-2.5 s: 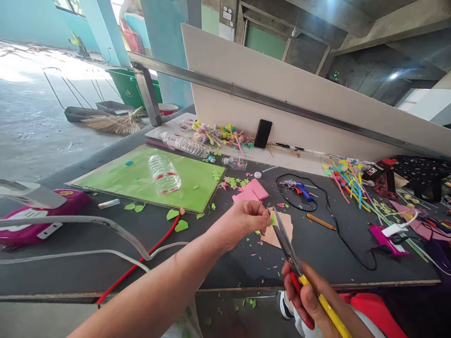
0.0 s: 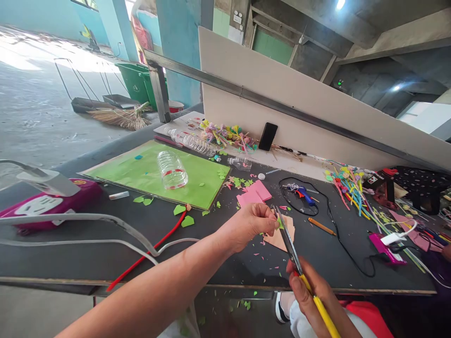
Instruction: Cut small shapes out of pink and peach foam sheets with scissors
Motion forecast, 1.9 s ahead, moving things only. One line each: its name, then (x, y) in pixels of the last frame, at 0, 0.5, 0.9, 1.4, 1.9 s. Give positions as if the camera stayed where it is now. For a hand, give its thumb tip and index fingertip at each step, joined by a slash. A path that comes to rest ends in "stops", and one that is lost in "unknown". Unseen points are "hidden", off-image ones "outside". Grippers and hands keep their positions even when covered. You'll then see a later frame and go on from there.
scissors with red and yellow handles: (297, 265) (299, 264) (313, 256) (324, 242) (324, 239)
small green foam piece: (280, 224) (287, 225) (283, 222) (299, 242) (298, 246)
left hand: (283, 226)/(274, 227) (289, 227)/(280, 233) (283, 223)/(277, 230) (299, 248)/(288, 248) (296, 241)/(294, 242)
right hand: (292, 273)/(288, 276) (300, 275)/(286, 267) (307, 258)/(298, 246) (301, 245)/(309, 228) (302, 245)/(309, 230)

